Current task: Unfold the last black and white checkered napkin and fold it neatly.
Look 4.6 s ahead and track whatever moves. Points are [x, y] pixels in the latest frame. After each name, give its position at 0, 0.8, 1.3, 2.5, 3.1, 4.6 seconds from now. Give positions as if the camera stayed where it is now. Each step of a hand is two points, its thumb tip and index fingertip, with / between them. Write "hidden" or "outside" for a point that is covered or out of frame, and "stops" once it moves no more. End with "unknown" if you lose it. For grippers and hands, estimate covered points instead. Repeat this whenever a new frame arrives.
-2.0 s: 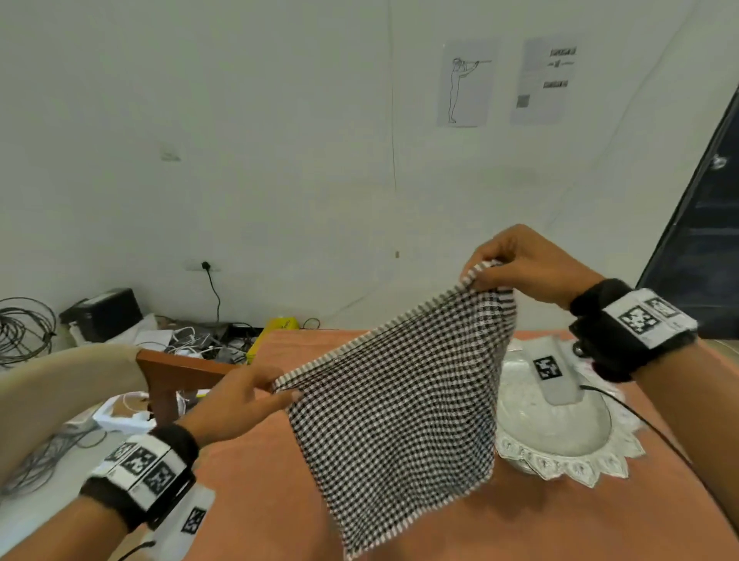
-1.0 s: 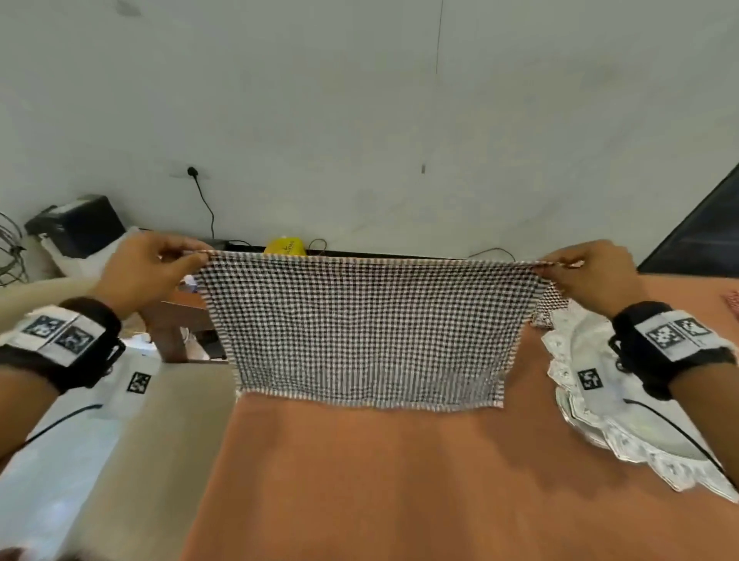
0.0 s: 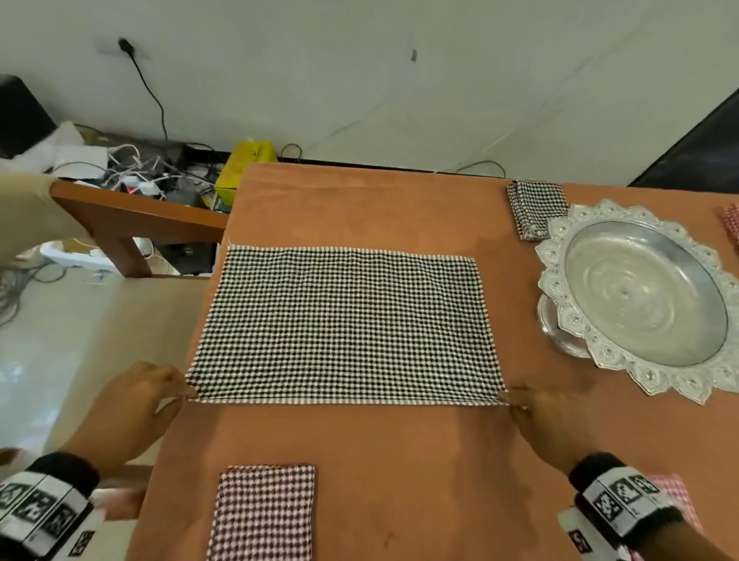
left hand: [175, 417]/[192, 405] [306, 314]/[310, 280] [266, 278]/[259, 249] [215, 409]/[224, 369] [400, 409]/[396, 396] [463, 407]/[465, 397]
right hand: [516, 412]/[494, 406] [336, 305]/[341, 282] [417, 283]/[436, 262] [466, 420]/[484, 384] [445, 307]/[453, 286] [439, 235]/[446, 245]

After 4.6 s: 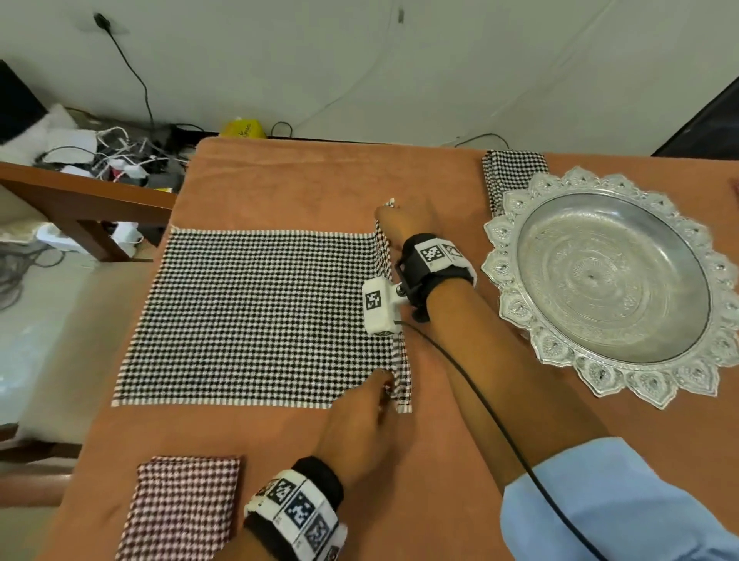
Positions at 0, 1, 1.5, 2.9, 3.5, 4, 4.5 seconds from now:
black and white checkered napkin: [268, 315] [195, 337] [201, 330] [208, 316] [208, 316] [208, 316] [232, 324]
left hand: [394, 403]/[398, 392] [113, 406]/[102, 416] [110, 397]/[101, 398] [172, 284]/[195, 245] [163, 385]/[180, 341] [139, 348]/[167, 299] [171, 249]/[190, 225]
right hand: [383, 212]/[388, 223] [151, 227]/[161, 240] [158, 225]/[177, 237] [261, 272]/[279, 239] [220, 372]/[239, 332] [252, 344]/[276, 304] [284, 247]/[297, 221]

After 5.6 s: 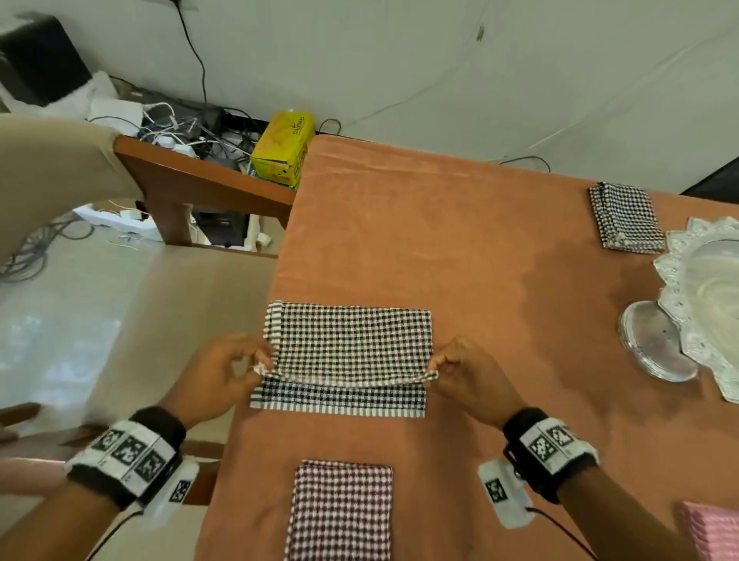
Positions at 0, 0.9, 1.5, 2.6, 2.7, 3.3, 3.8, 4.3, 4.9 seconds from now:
black and white checkered napkin: [346, 353] [343, 365] [341, 364] [341, 364] [341, 364] [341, 364] [350, 361] [347, 361] [297, 367]
left hand: [266, 378]/[273, 373] [253, 405]/[267, 401] [289, 385]/[296, 348] [312, 402]/[310, 340] [305, 399]/[304, 342] [405, 414]/[395, 389] [425, 397]/[410, 384] [398, 395]/[395, 405] [263, 404]/[268, 412]
right hand: [426, 384]/[427, 373] [432, 412]/[421, 412] [381, 383]/[373, 370] [373, 353]/[387, 311] [361, 353]/[370, 312] [417, 326]/[419, 316] [416, 332]/[428, 329] [401, 309]/[396, 307] [274, 322]/[274, 315]

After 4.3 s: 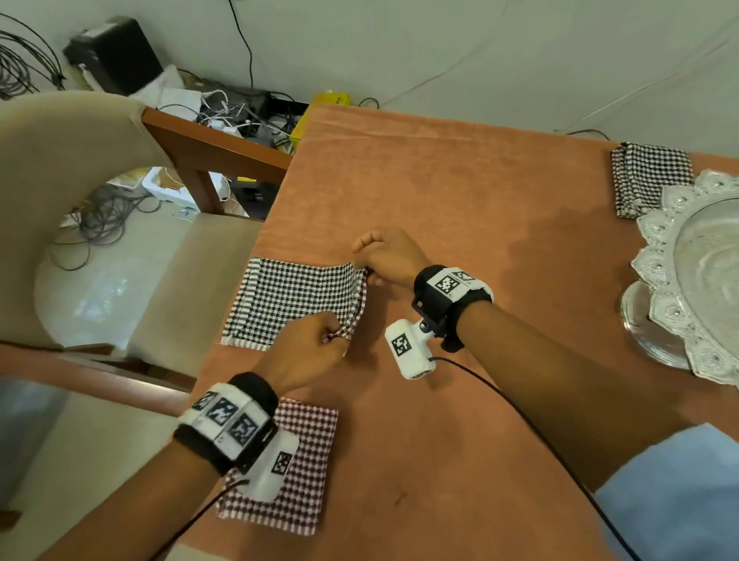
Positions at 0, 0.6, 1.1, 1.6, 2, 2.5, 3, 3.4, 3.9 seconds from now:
black and white checkered napkin: [297, 303] [263, 309] [261, 309] [261, 306] [261, 306] [263, 303] [323, 239] [356, 118] [363, 151]
left hand: [341, 339]/[335, 347] [227, 336]/[230, 343] [227, 321]/[216, 337] [250, 326]/[240, 285] [248, 332]/[246, 292] [237, 317]/[239, 289] [283, 282]/[288, 244] [293, 284]/[304, 224] [292, 281]/[306, 221]
right hand: [358, 261]/[352, 258] [246, 268]/[249, 263] [246, 268]/[251, 264] [248, 277]/[246, 261] [277, 298]/[280, 257] [274, 298]/[289, 289] [341, 225]/[344, 219] [374, 108]/[380, 99] [378, 150]/[385, 134]

